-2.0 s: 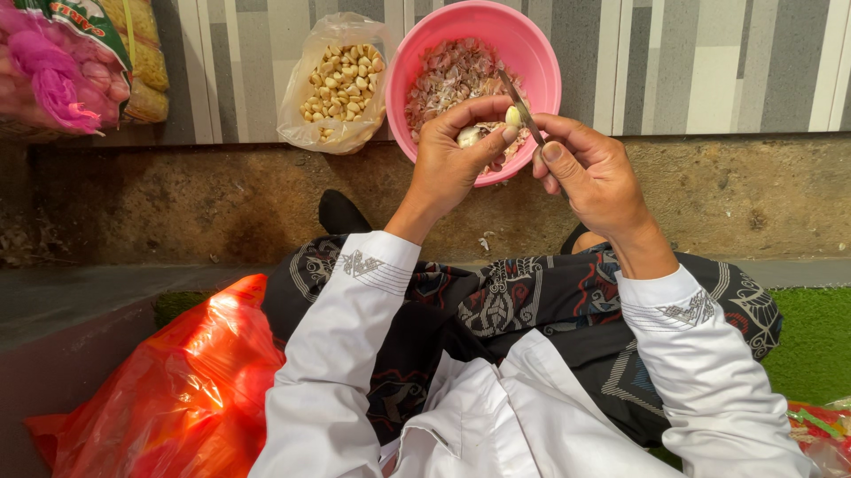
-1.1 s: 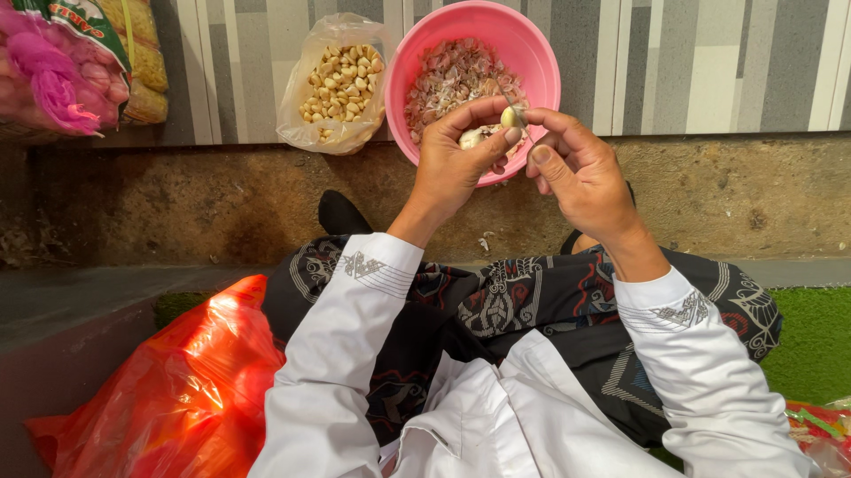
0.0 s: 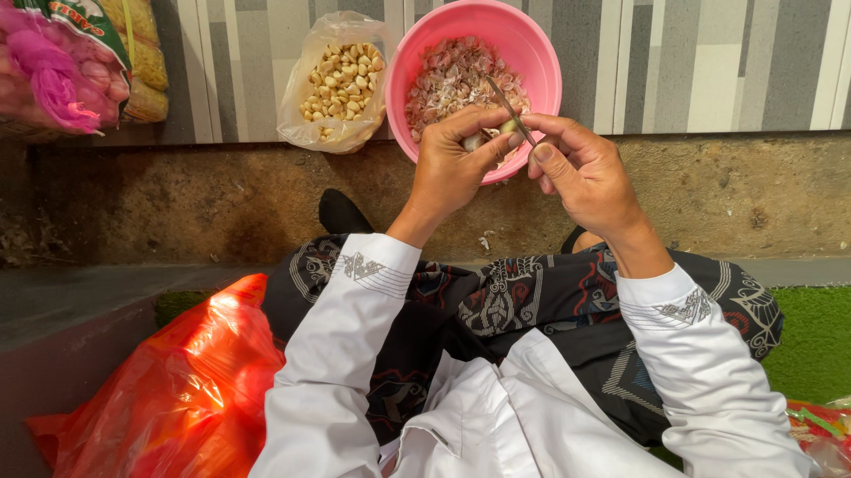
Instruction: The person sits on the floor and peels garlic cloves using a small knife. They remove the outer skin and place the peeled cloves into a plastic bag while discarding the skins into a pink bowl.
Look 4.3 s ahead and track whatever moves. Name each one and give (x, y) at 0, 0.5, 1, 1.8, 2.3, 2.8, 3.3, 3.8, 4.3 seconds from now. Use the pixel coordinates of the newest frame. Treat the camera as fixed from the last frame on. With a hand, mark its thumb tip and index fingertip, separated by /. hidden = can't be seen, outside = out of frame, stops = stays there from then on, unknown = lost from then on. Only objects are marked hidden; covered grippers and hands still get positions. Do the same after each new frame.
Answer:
small kitchen knife: (520, 125) (523, 134) (524, 136) (522, 124) (534, 133) (538, 134) (534, 137) (541, 134) (530, 132)
left hand: (516, 141)/(516, 111) (516, 139)/(507, 121) (518, 143)/(506, 127) (516, 134)/(509, 122) (508, 133)/(508, 117) (507, 132)/(514, 113) (511, 129)/(512, 117) stops
right hand: (539, 149)/(525, 122) (533, 154)/(520, 123) (534, 156)/(521, 126) (539, 152)/(522, 122) (548, 149)/(524, 121) (558, 144)/(528, 121) (554, 148)/(527, 121) (562, 144)/(532, 124) (540, 157)/(530, 119)

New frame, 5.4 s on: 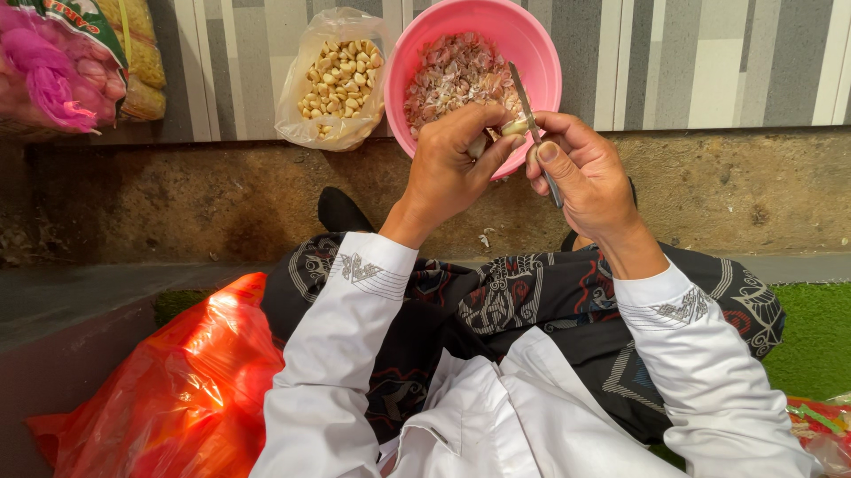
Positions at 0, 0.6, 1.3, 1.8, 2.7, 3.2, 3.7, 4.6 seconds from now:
small kitchen knife: (535, 131) (533, 128) (531, 125) (523, 129) (530, 128) (533, 122) (545, 117) (527, 121)
partial garlic bulb: (476, 145) (476, 149) (476, 142) (472, 139) (474, 141) (473, 143) (468, 127) (456, 94)
garlic clove: (515, 127) (515, 132) (509, 130) (508, 127) (509, 123) (509, 124) (407, 87) hidden
left hand: (518, 139)/(509, 120) (515, 143)/(513, 122) (517, 140)/(522, 114) (513, 137)/(510, 117) (513, 134)/(512, 100) (509, 138)/(515, 106) (411, 87)/(406, 76) (468, 107)/(465, 60)
right hand: (548, 148)/(528, 122) (550, 145)/(529, 125) (546, 144)/(529, 127) (539, 148)/(524, 130) (543, 146)/(523, 117) (548, 140)/(528, 116) (558, 133)/(541, 110) (540, 143)/(526, 113)

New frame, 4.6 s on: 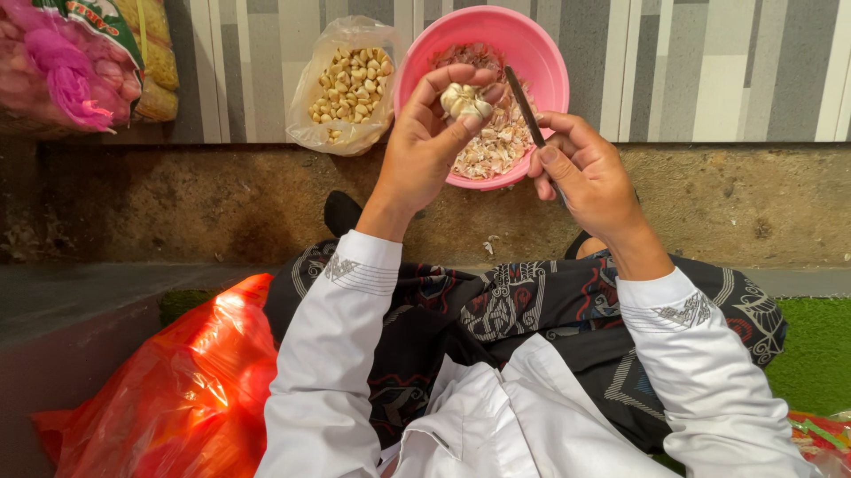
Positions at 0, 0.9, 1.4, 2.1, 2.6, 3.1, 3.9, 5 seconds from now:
small kitchen knife: (535, 130) (540, 124) (539, 131) (540, 139) (535, 139) (540, 134) (536, 141) (535, 153)
partial garlic bulb: (465, 102) (490, 120) (488, 123) (488, 135) (487, 137) (487, 145) (480, 147) (483, 169)
left hand: (477, 115)/(475, 69) (514, 126)/(504, 104) (518, 119)/(521, 95) (512, 123)/(512, 102) (513, 122)/(511, 109) (521, 131)/(517, 125) (510, 123)/(518, 135) (511, 128)/(531, 108)
right hand: (546, 151)/(533, 122) (547, 142)/(526, 112) (552, 146)/(533, 111) (552, 155)/(534, 112) (539, 162)/(539, 111) (544, 156)/(539, 124) (540, 159)/(536, 131) (530, 170)/(532, 132)

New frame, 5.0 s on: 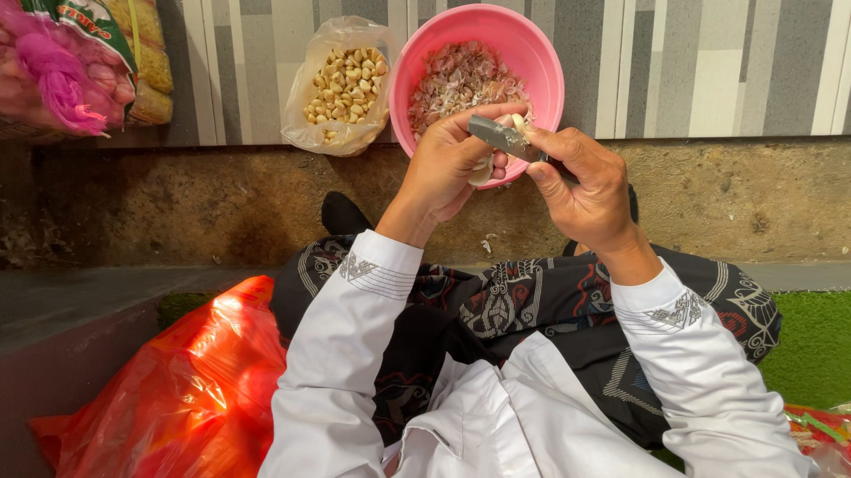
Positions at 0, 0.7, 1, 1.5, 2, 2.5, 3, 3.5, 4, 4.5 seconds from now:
small kitchen knife: (529, 150) (534, 130) (531, 130) (530, 131) (535, 133) (536, 130) (529, 132) stops
partial garlic bulb: (479, 167) (472, 143) stops
left hand: (506, 126)/(525, 106) (510, 125)/(517, 99) (514, 127)/(515, 104) (516, 138)/(517, 114) stops
right hand: (525, 167)/(526, 130) (550, 149)/(537, 123) (544, 154)/(532, 121) (545, 155)/(530, 126) (550, 151)/(530, 125) (551, 154)/(532, 127) (544, 159)/(530, 125) stops

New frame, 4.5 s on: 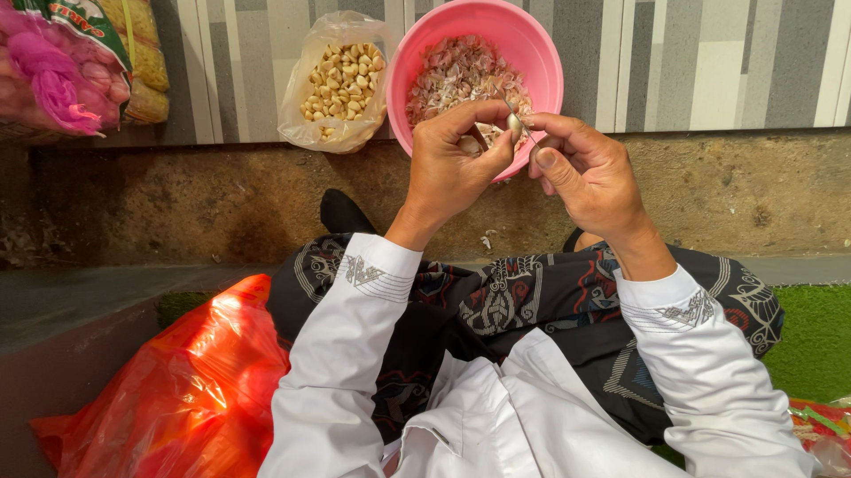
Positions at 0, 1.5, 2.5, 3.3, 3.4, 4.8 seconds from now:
right hand: (541, 157)/(526, 123) (550, 153)/(529, 121) (551, 148)/(533, 114) (550, 142)/(535, 108) (543, 146)/(533, 107) (550, 143)/(532, 112)

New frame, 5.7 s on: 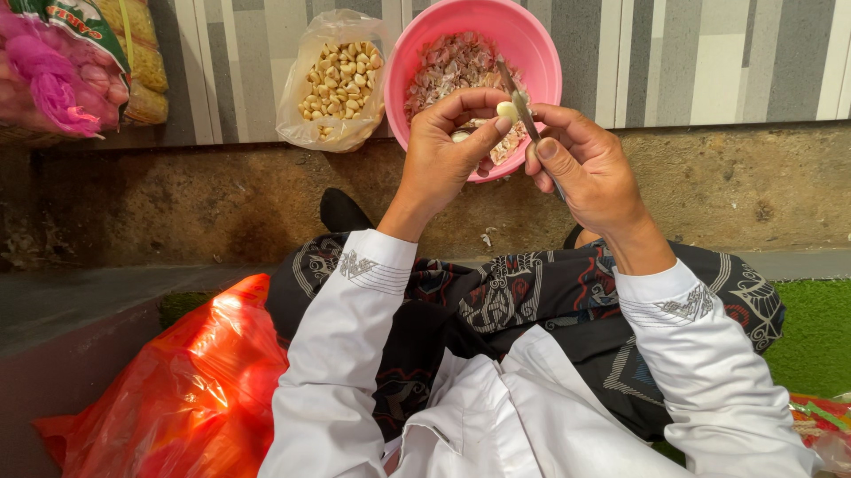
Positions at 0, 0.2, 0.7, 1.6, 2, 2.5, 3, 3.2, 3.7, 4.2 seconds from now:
small kitchen knife: (531, 126) (527, 127) (536, 116) (519, 141) (514, 133) (526, 127) (540, 119) (533, 121) (522, 128) (527, 121)
partial garlic bulb: (463, 137) (462, 137) (461, 139) (416, 89) (488, 108) (489, 115) (483, 130) (482, 131) (473, 131) (474, 133)
left hand: (504, 120)/(506, 101) (504, 119)/(505, 105) (502, 124)/(507, 113) (425, 100)/(413, 49) (499, 126)/(500, 79) (509, 120)/(494, 101) (522, 126)/(528, 90) (513, 116)/(513, 94) (500, 107)/(500, 103) (511, 121)/(512, 108)
right hand: (544, 146)/(525, 113) (539, 147)/(523, 114) (551, 138)/(534, 107) (533, 148)/(525, 142) (528, 153)/(515, 109) (541, 135)/(521, 101) (562, 124)/(527, 113) (548, 135)/(523, 102) (522, 152)/(523, 103) (533, 145)/(527, 111)

